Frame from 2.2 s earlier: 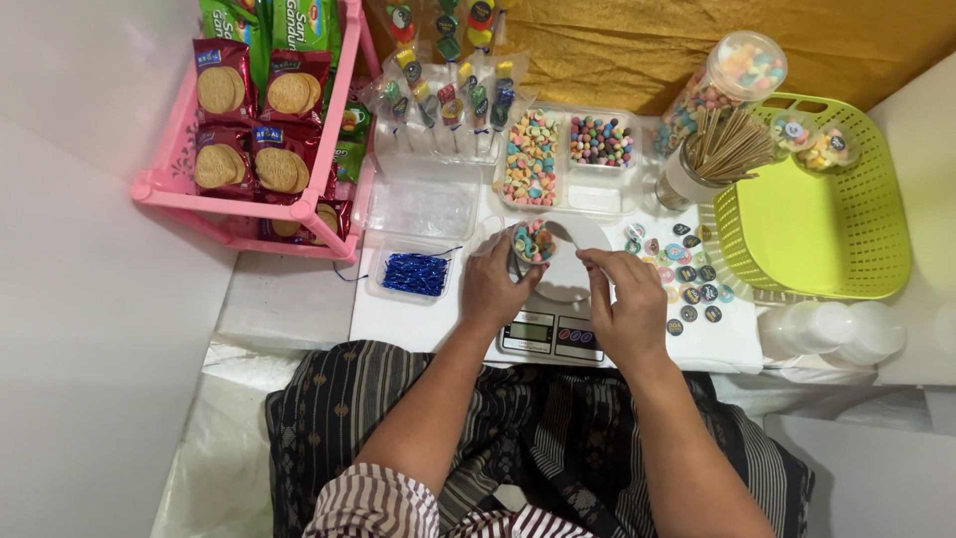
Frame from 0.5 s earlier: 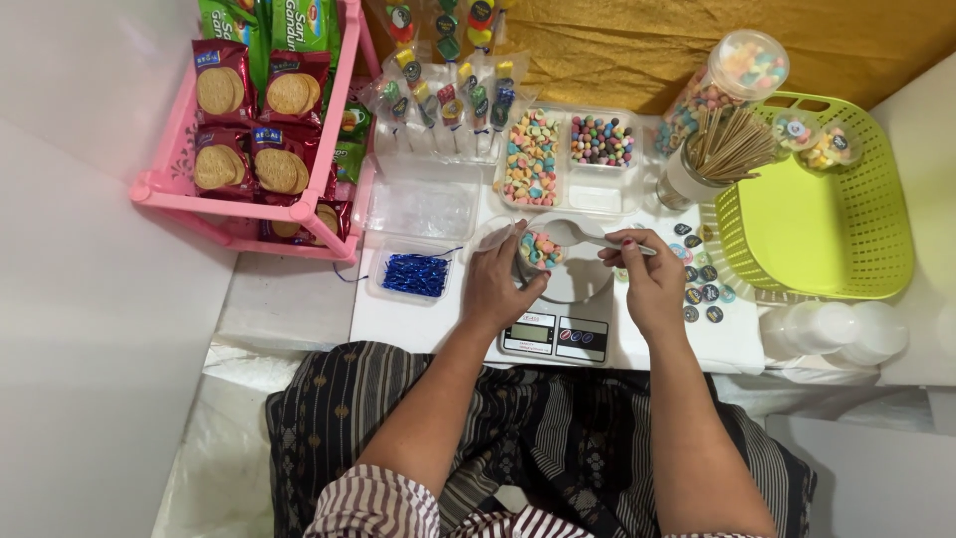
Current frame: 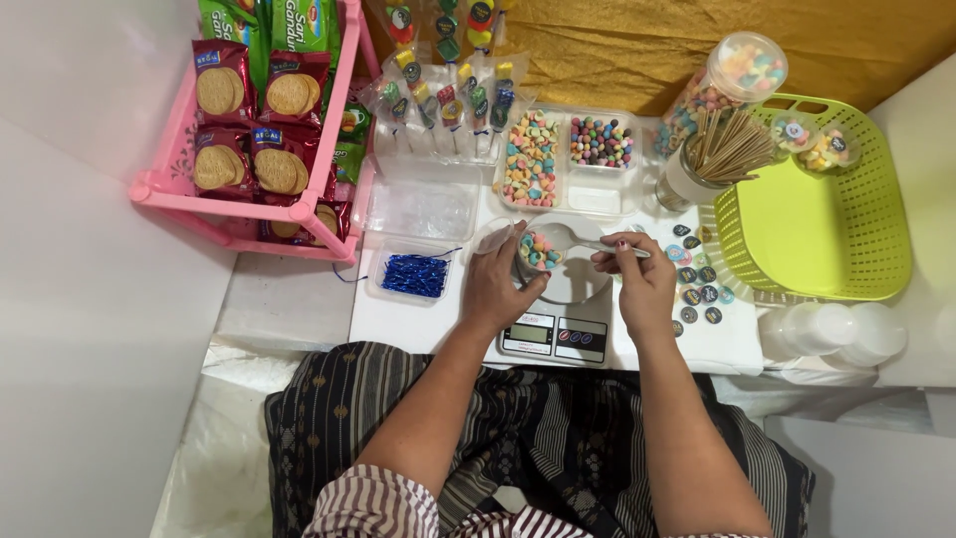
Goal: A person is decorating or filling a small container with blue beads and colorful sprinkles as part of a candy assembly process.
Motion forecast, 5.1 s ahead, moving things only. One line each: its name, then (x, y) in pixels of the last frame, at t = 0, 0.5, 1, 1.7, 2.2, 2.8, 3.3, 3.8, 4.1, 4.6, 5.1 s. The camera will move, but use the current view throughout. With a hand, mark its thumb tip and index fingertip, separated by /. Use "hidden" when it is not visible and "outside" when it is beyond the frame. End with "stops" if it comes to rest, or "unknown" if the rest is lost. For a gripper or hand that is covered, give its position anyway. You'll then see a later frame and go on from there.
right hand: (624, 242)/(604, 242) (640, 240)/(619, 238) (605, 253)/(585, 252) (612, 252)/(594, 252) (612, 251)/(596, 252) (617, 249)/(598, 247) (605, 259)/(586, 253) (606, 253)/(589, 248) (610, 250)/(590, 249) (632, 234)/(610, 238) (645, 234)/(625, 231)

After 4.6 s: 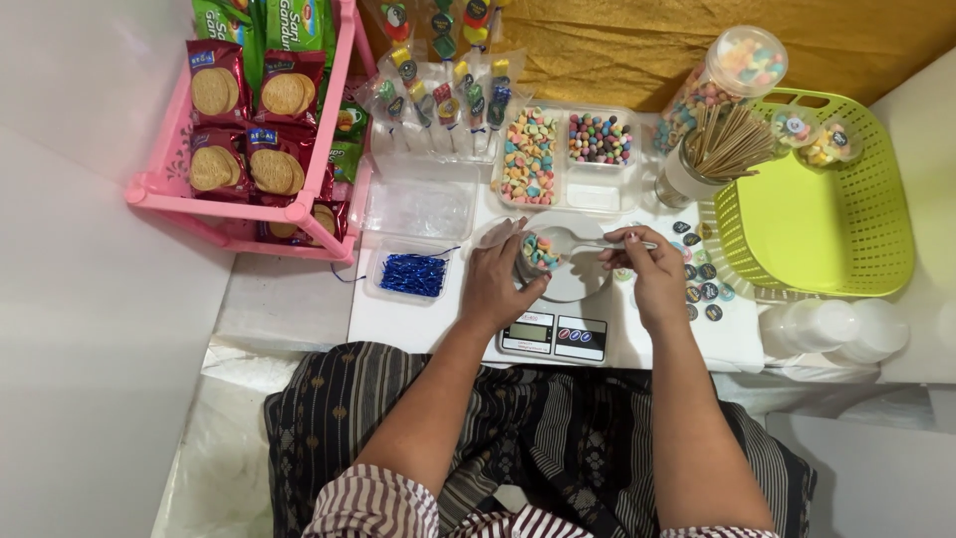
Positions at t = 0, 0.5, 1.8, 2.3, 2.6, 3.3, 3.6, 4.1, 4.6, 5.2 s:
metal spoon: (592, 242) (602, 234) (582, 238) (589, 250) (580, 252) (585, 249) (583, 246) (564, 254) (574, 242) (573, 242)
right hand: (631, 233)/(609, 237) (644, 232)/(624, 230) (608, 245)/(589, 243) (613, 250)/(596, 252) (602, 254)/(586, 255) (605, 254)/(589, 252) (603, 251)/(587, 250) (578, 264)/(566, 260) (595, 254)/(577, 249) (591, 255)/(576, 249)

